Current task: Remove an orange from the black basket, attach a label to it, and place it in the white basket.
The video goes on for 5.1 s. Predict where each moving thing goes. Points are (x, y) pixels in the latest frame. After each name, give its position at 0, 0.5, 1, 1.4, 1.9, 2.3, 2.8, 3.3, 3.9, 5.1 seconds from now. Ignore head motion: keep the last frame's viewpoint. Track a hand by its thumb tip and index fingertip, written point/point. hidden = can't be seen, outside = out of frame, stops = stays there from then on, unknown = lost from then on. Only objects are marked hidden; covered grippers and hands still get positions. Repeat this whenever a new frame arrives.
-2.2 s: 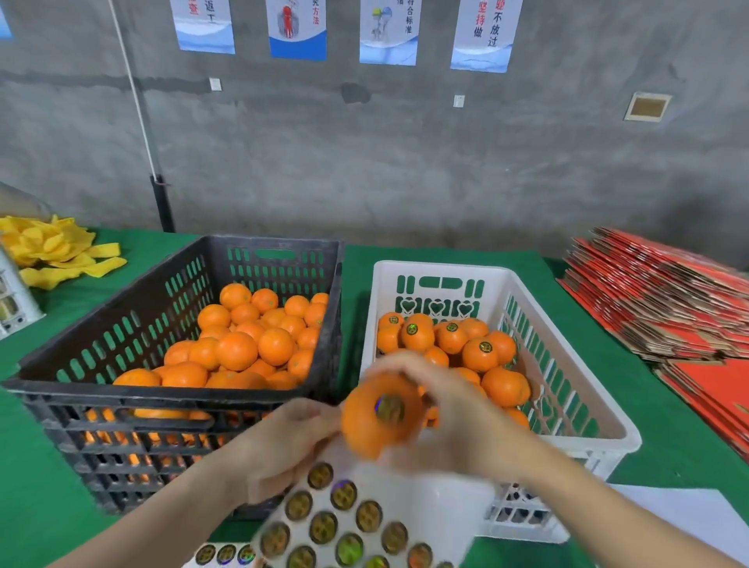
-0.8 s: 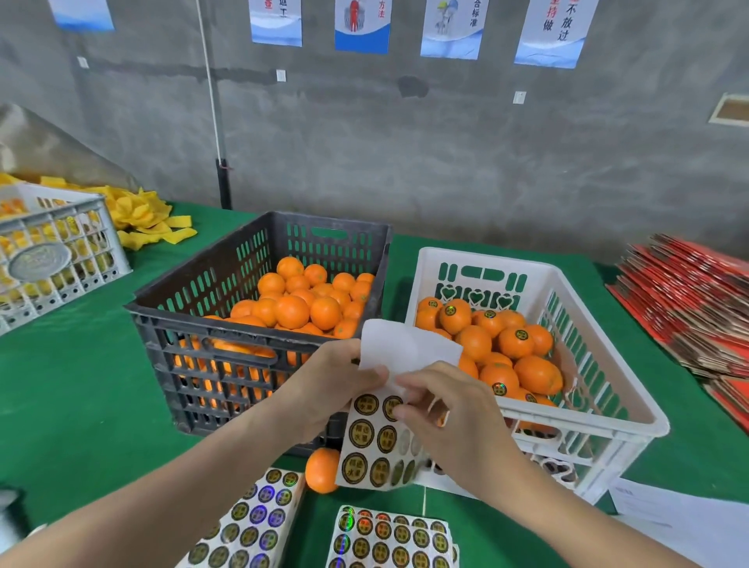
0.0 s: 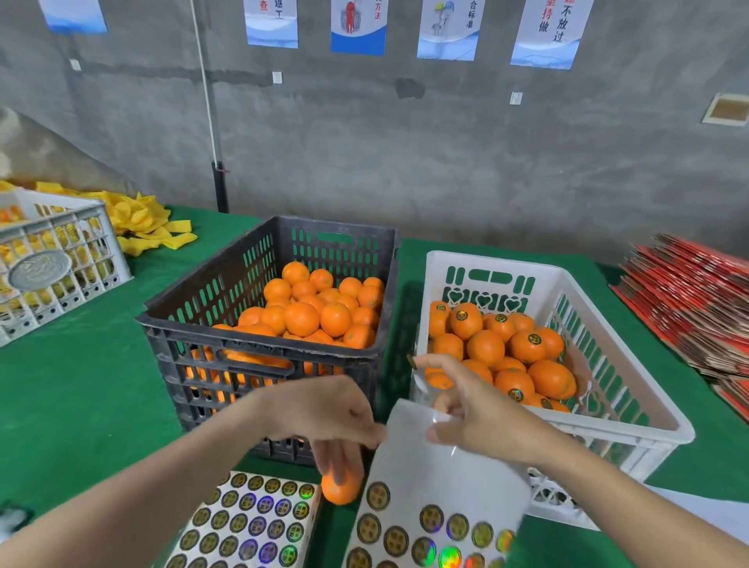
white sheet of round stickers: (439, 498) (372, 494) hidden hidden hidden hidden hidden hidden hidden (377, 521)
orange: hidden hidden (331, 313) (373, 271) (403, 300) (408, 312) (422, 305) (493, 295) (489, 304) (489, 304)
orange: hidden hidden hidden hidden hidden hidden hidden (349, 305) (336, 323) (375, 321)
round holographic sticker: (412, 362) (389, 272) (410, 285) (413, 282) (419, 306) (424, 311) (430, 316) (497, 292) hidden hidden
left hand: (384, 435)/(367, 453) (323, 327)/(318, 320) (330, 330)/(347, 306) (378, 253)/(387, 261) (408, 258)/(402, 295) (418, 265)/(413, 300) (400, 255)/(413, 301) (332, 248)/(350, 269) (329, 338)/(355, 306) (399, 306)/(387, 318)
right hand: (418, 432)/(406, 357) (397, 311)/(389, 268) (414, 314)/(410, 283) (417, 284)/(416, 282) (418, 300)/(423, 303) (416, 306)/(424, 297) (403, 328)/(415, 274) (482, 302)/(501, 284) (441, 280)/(438, 256) (401, 492)/(396, 497)

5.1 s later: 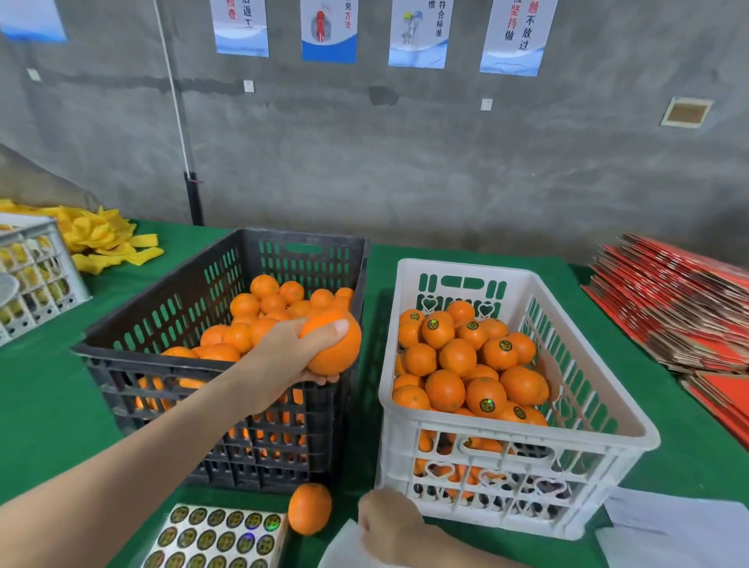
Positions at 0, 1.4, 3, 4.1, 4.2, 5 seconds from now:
white sheet of round stickers: (349, 550) (411, 393) (424, 408) (404, 413) (409, 421) (394, 356)
orange: (331, 341) (359, 333) (390, 347) (374, 369) (377, 371) (482, 329)
left hand: (353, 326)/(346, 336) (359, 297)/(393, 339) (406, 328)/(414, 329) (388, 345)/(410, 350) (379, 317)/(408, 338) (376, 340)/(383, 338)
right hand: (373, 517)/(368, 522) (392, 383)/(391, 376) (399, 379)/(390, 263) (352, 402)/(359, 308) (353, 404)/(356, 322) (477, 313)/(477, 300)

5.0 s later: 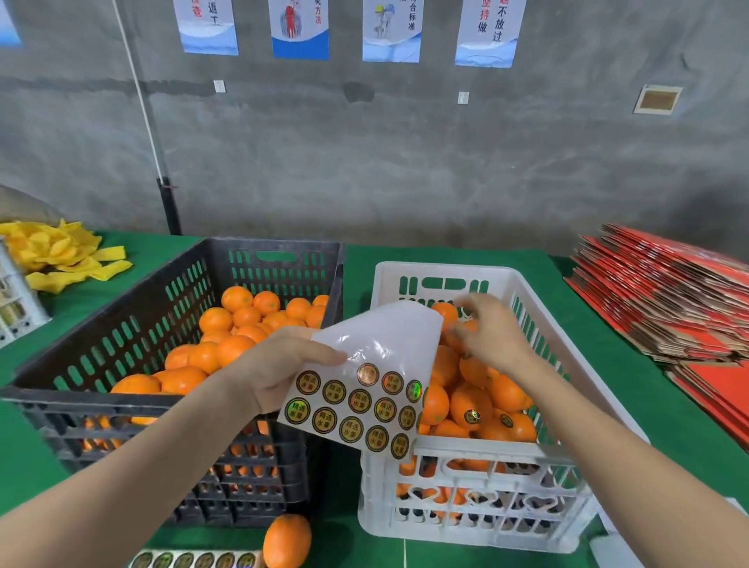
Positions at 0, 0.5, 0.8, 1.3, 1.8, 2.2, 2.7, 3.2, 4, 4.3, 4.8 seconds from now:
white sheet of round stickers: (365, 377) (356, 387) (343, 413) (345, 476) (327, 477) (312, 479) (362, 544) (391, 567) (410, 565) (377, 558) (370, 522)
orange: hidden hidden hidden hidden hidden (197, 334) (287, 360) (328, 388) (338, 406) (336, 401) (371, 381)
round holographic sticker: (367, 375) (374, 388) (361, 406) (332, 283) (273, 295) (256, 344) (326, 418) (344, 412) (337, 426) (341, 421) (376, 393)
left hand: (343, 362)/(354, 356) (355, 348)/(367, 358) (321, 372)/(333, 369) (314, 418)/(342, 415) (172, 399)/(174, 398) (213, 323)/(217, 330) (278, 318)/(330, 359) (332, 414)/(357, 376) (340, 437)/(337, 334) (296, 315)/(379, 368) (362, 419)/(391, 409)
right hand: (456, 320)/(456, 306) (379, 386)/(382, 374) (368, 392)/(368, 390) (327, 373)/(330, 269) (284, 360)/(272, 288) (278, 360)/(258, 339) (330, 408)/(323, 408) (345, 400)/(346, 407) (321, 429)/(314, 366) (328, 423)/(319, 367) (363, 398)/(367, 350)

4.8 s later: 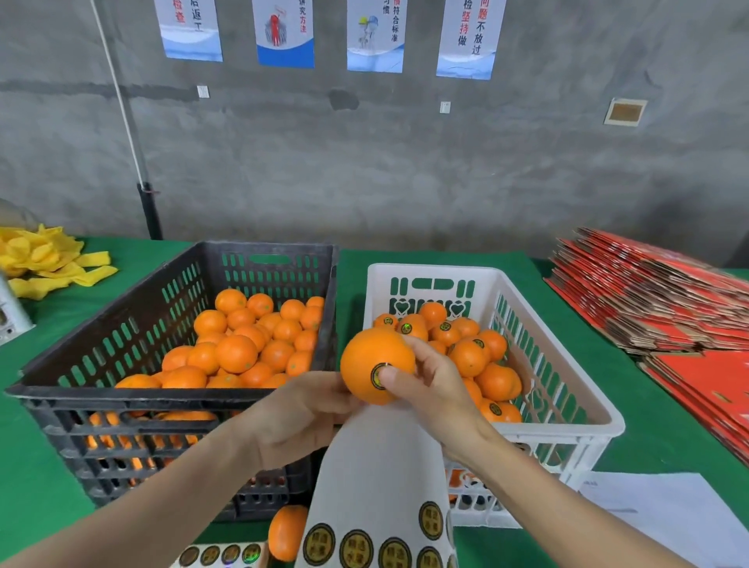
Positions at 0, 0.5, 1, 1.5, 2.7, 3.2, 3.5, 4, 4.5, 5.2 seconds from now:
white sheet of round stickers: (380, 492) (363, 505) (340, 482) (315, 443) (369, 414) (344, 392) (344, 386) (335, 393) (329, 396) (346, 414)
orange: (378, 365) (428, 313) hidden hidden hidden hidden hidden hidden hidden hidden
orange: (236, 353) (236, 353) (236, 353) (236, 352) (341, 342) (329, 328) (331, 327) (322, 329) (323, 334) (328, 345)
round holographic sticker: (383, 376) (425, 311) hidden hidden hidden hidden hidden hidden hidden hidden
round holographic sticker: hidden hidden hidden hidden (380, 394) (368, 377) (368, 372) (361, 381) (362, 394) (395, 347)
left hand: (369, 402)/(394, 395) (365, 472)/(385, 429) (342, 430)/(362, 398) (256, 333)/(266, 323) (320, 341)/(360, 324) (340, 333)/(373, 343) (338, 317)/(365, 336) (323, 312)/(358, 340) (307, 319)/(350, 340) (329, 327)/(342, 336)
right hand: (372, 379)/(372, 339) (418, 308)/(424, 299) (378, 357)/(380, 344) (299, 385)/(314, 391) (362, 326)/(363, 309) (368, 377)/(371, 355) (372, 370)/(373, 354) (367, 374)/(360, 360) (363, 385)/(357, 372) (398, 345)/(395, 351)

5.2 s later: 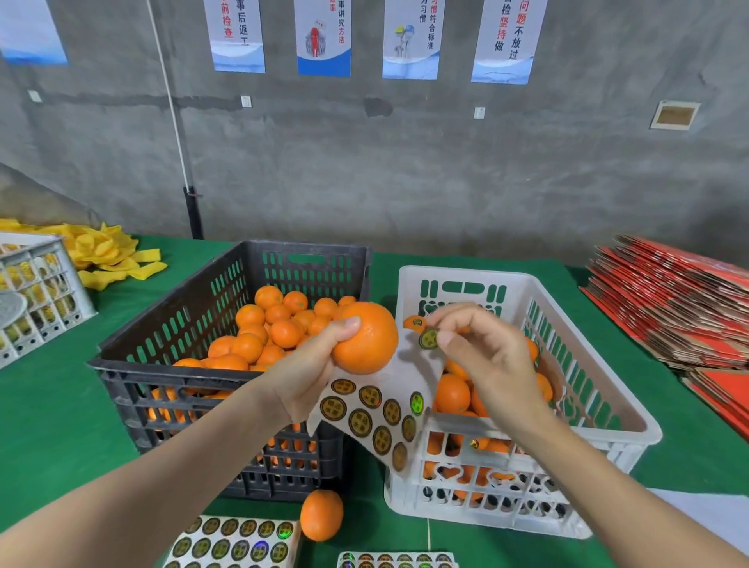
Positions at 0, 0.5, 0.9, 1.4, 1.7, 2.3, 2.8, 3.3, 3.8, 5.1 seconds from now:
white sheet of round stickers: (380, 401) (409, 430) (410, 435) (409, 483) (385, 402) (412, 373) (382, 362) (385, 351) (376, 362) (383, 470)
orange: (364, 337) (392, 358) (392, 360) (403, 398) (505, 332) (492, 338) hidden hidden hidden hidden
round holographic sticker: (429, 338) (409, 358) (402, 360) (409, 412) (511, 332) (489, 330) hidden hidden hidden hidden
round holographic sticker: hidden hidden hidden hidden hidden (444, 382) (423, 363) (422, 345) (413, 364) (358, 331)
left hand: (368, 318)/(378, 328) (400, 330)/(423, 344) (393, 330)/(426, 344) (398, 362)/(433, 380) (412, 400)/(397, 311) (429, 352)/(433, 346) (381, 327)/(408, 323) (366, 319)/(365, 321) (404, 341)/(408, 329) (271, 320)/(262, 331)
right hand: (433, 337)/(430, 342) (405, 346)/(414, 356) (394, 348)/(396, 290) (373, 435)/(375, 342) (490, 347)/(492, 316) (503, 330)/(507, 324) (429, 359)/(425, 341) (423, 350)/(424, 332) (407, 361)/(418, 358) (374, 398)/(355, 331)

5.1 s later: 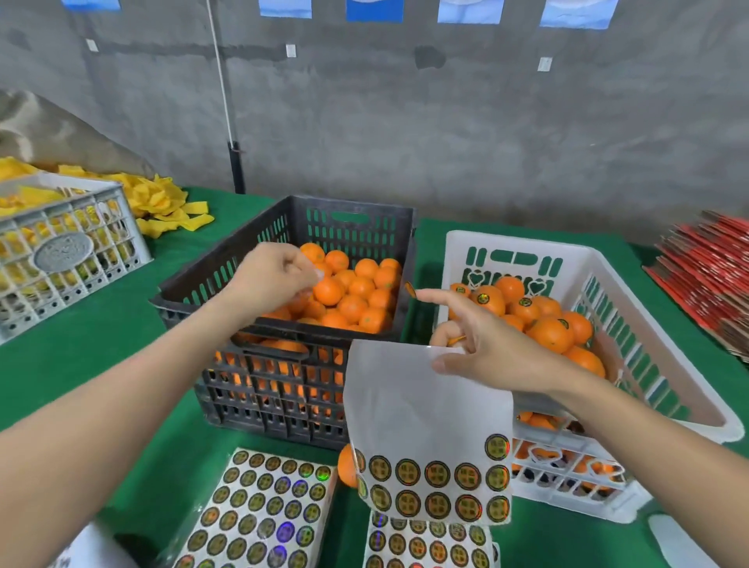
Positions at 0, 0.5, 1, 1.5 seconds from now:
white sheet of round stickers: (429, 431) (422, 404) (432, 413) (470, 390)
orange: hidden hidden (335, 290) (394, 264)
round holographic sticker: (411, 290) (413, 279) (410, 287) (436, 297)
right hand: (424, 360)/(408, 290) (436, 356)/(414, 279) (430, 360)/(409, 287) (447, 295)/(437, 299)

